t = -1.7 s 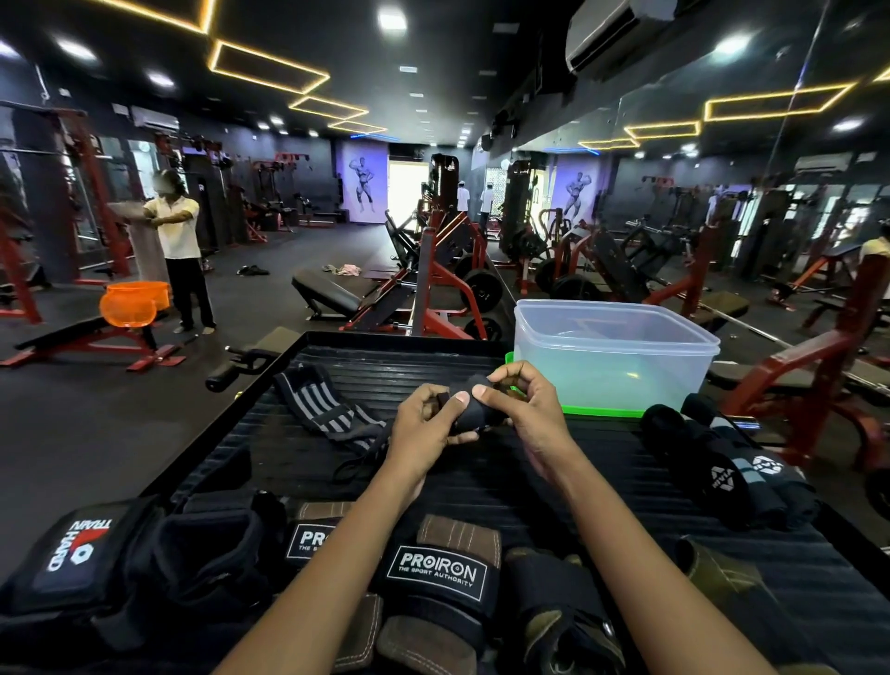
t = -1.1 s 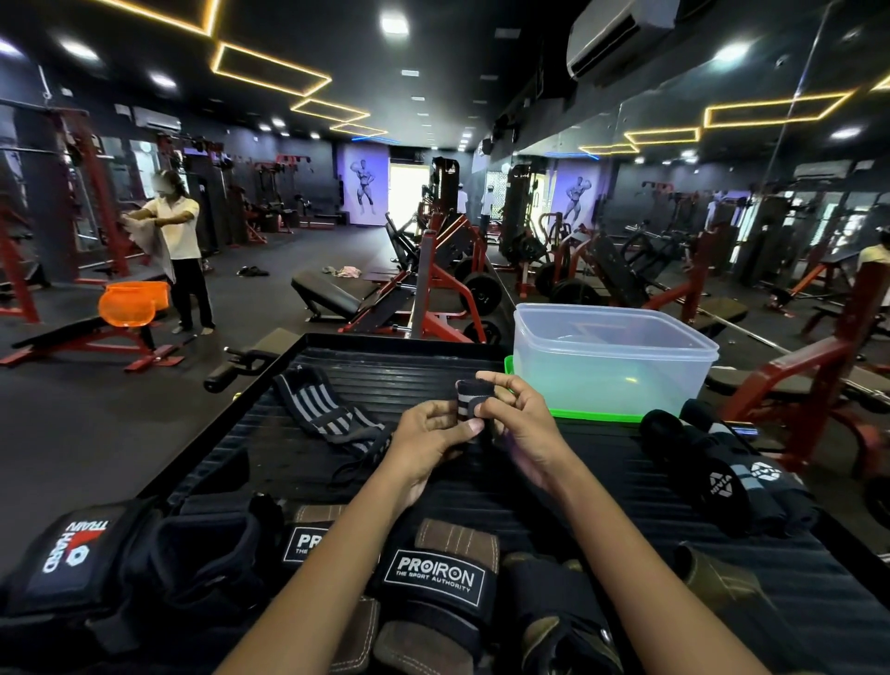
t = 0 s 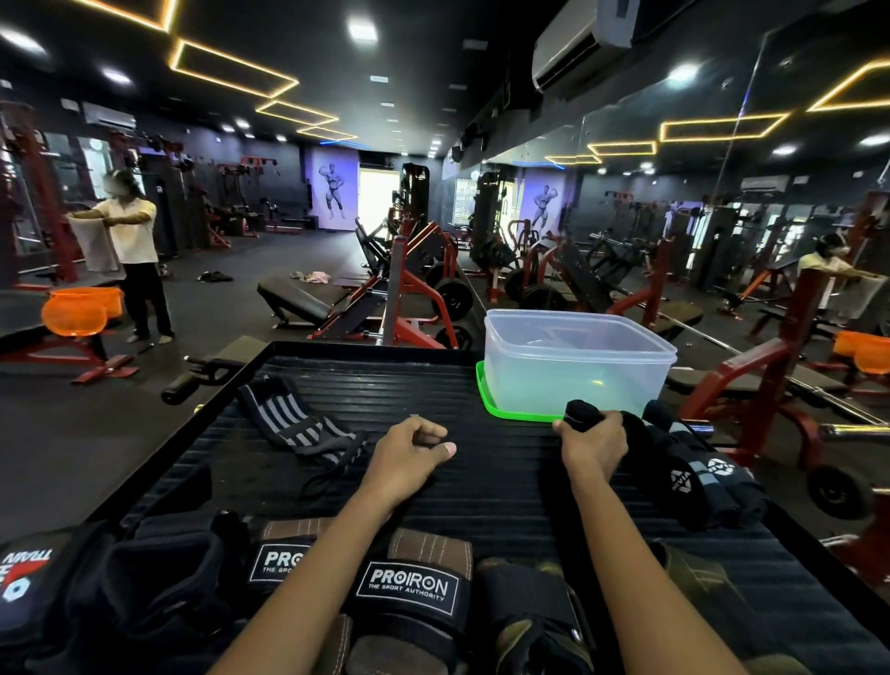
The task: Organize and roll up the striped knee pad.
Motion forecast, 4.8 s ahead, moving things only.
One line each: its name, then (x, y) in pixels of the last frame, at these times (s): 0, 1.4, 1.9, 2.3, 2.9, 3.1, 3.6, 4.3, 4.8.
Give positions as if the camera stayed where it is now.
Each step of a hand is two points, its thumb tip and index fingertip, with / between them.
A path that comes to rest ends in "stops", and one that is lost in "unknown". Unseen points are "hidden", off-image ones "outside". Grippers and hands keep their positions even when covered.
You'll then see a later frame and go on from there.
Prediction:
black and grey striped knee wrap: (300, 429) (383, 420) (451, 425) (450, 424) (436, 431) (437, 429) (447, 441) (449, 443) (444, 436)
left hand: (452, 446)/(446, 435) (399, 457)/(418, 443) (431, 479)/(427, 466) (429, 483)/(429, 471) (431, 496)/(430, 488) (436, 487)/(440, 475) (422, 439)/(428, 420) (427, 489)/(415, 467) (425, 490)/(416, 467)
right hand: (561, 422)/(598, 419) (437, 474)/(437, 432) (454, 475)/(456, 466) (460, 471)/(457, 473) (466, 460)/(444, 434) (469, 463)/(438, 437) (449, 433)/(457, 428) (501, 396)/(506, 398) (466, 416)/(469, 371)

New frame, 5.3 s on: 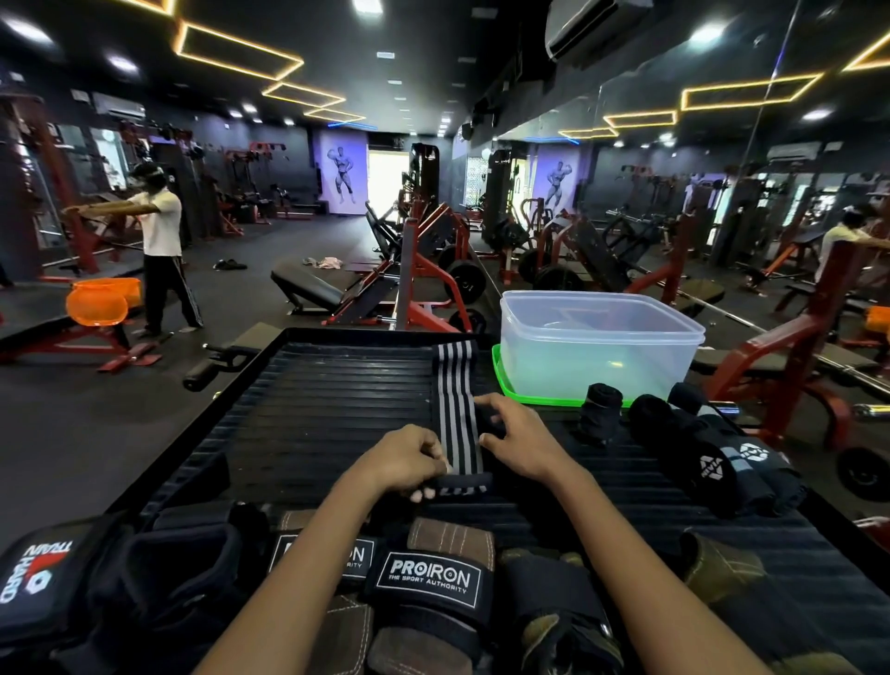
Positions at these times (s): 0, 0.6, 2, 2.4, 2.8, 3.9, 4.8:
left hand: (444, 463)/(444, 468) (439, 435)/(426, 425) (439, 458)/(438, 438) (452, 461)/(454, 438) (451, 459)/(457, 433) (439, 437)/(446, 427) (443, 443)/(456, 429)
right hand: (481, 437)/(473, 406) (451, 486)/(455, 472) (450, 462)/(459, 448) (459, 437)/(468, 434) (460, 442)/(464, 433) (456, 444)/(455, 427) (469, 447)/(464, 428)

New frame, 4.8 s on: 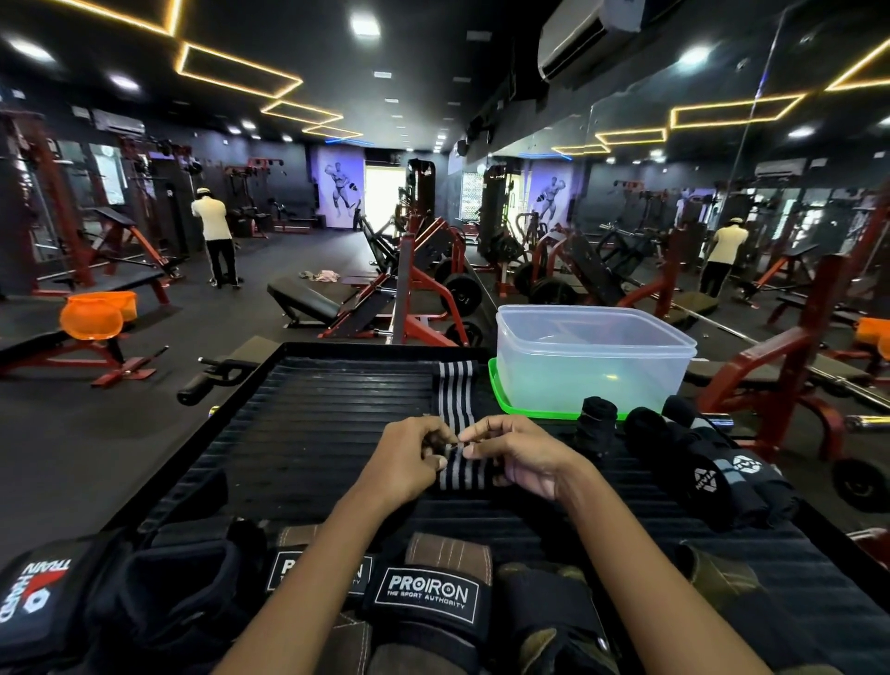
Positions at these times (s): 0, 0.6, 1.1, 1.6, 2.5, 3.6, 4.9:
black and grey striped knee wrap: (459, 425) (459, 420) (461, 421) (456, 421) (455, 419) (420, 409) (450, 513)
left hand: (440, 457)/(453, 442) (447, 438)/(444, 432) (456, 444)/(442, 418) (448, 433)/(450, 415) (443, 418)/(430, 417) (378, 363)/(381, 352) (429, 415)/(432, 400)
right hand: (466, 461)/(460, 442) (452, 441)/(464, 445) (463, 439)/(462, 420) (462, 429)/(462, 412) (450, 427)/(469, 423) (456, 453)/(460, 441) (452, 409)/(449, 411)

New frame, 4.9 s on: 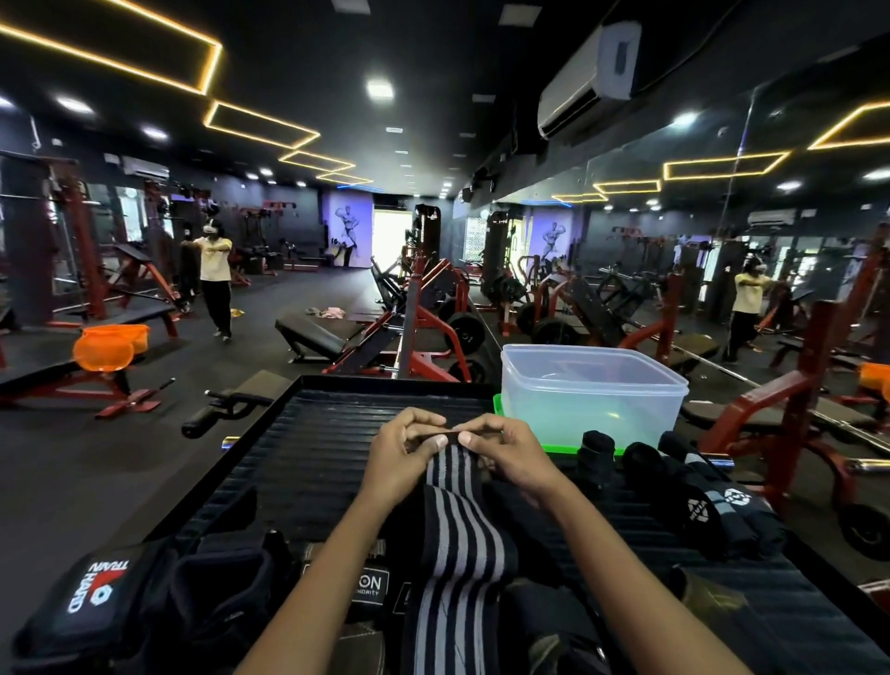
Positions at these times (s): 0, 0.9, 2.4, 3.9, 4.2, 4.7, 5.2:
black and grey striped knee wrap: (459, 536) (443, 552) (444, 556) (444, 558) (446, 555) (450, 551) (454, 549)
left hand: (440, 443)/(443, 429) (438, 449)/(438, 436) (437, 435)/(437, 439) (439, 437)/(437, 435) (438, 432)/(439, 438) (437, 424)/(444, 437) (434, 432)/(442, 427)

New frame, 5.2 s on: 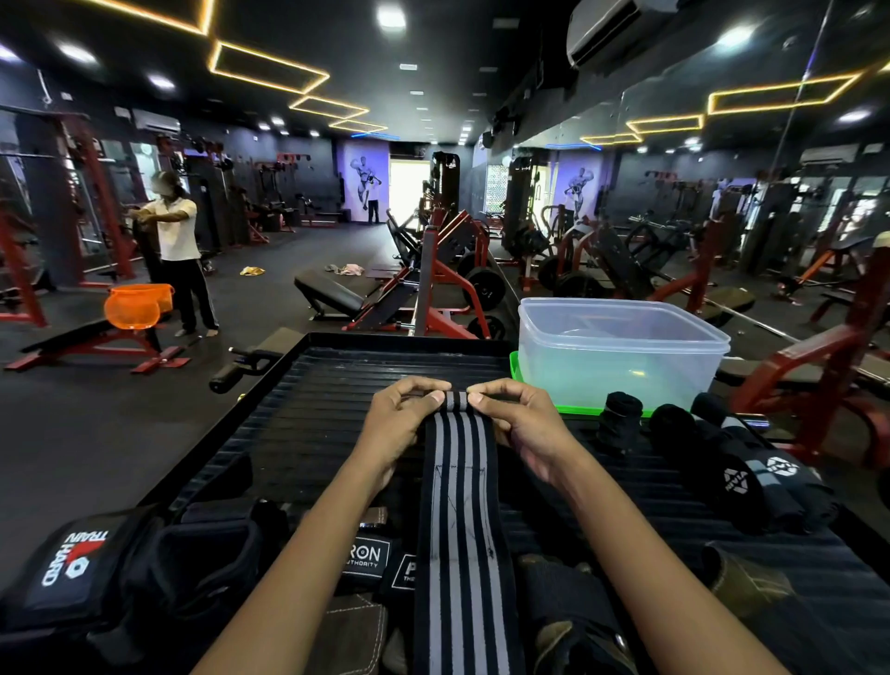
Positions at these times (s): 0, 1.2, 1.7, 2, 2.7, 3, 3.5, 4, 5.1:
black and grey striped knee wrap: (463, 518) (465, 519) (465, 513) (465, 508) (466, 496) (467, 488) (466, 482) (466, 476) (456, 458)
left hand: (442, 394)/(451, 389) (446, 405)/(447, 397) (445, 404)/(444, 401) (444, 392)/(447, 407) (449, 400)/(446, 409) (446, 408)/(441, 400) (446, 401)/(444, 402) (454, 414)/(458, 395) (448, 399)/(445, 400)

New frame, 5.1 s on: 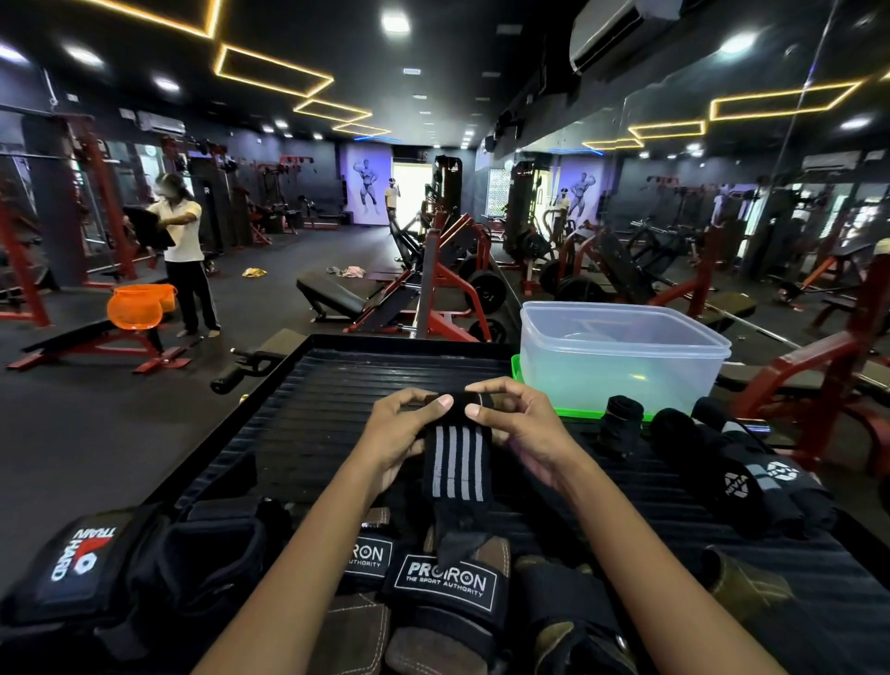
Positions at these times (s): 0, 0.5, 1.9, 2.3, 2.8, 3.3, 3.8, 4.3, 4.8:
black and grey striped knee wrap: (459, 459) (459, 450) (464, 409) (460, 405) (450, 394) (432, 386) (445, 397) (456, 403) (450, 404)
left hand: (451, 401)/(448, 402) (453, 404)/(449, 407) (463, 414)/(455, 392) (448, 398)/(441, 390) (440, 396)/(428, 379) (425, 391)/(413, 375) (436, 402)/(431, 384) (447, 414)/(441, 399) (439, 413)/(436, 400)
right hand: (466, 409)/(465, 395) (466, 415)/(468, 395) (473, 408)/(476, 387) (465, 423)/(466, 378) (466, 433)/(475, 383) (456, 433)/(462, 423) (470, 397)/(477, 392) (476, 396)/(486, 371) (471, 419)/(468, 401)

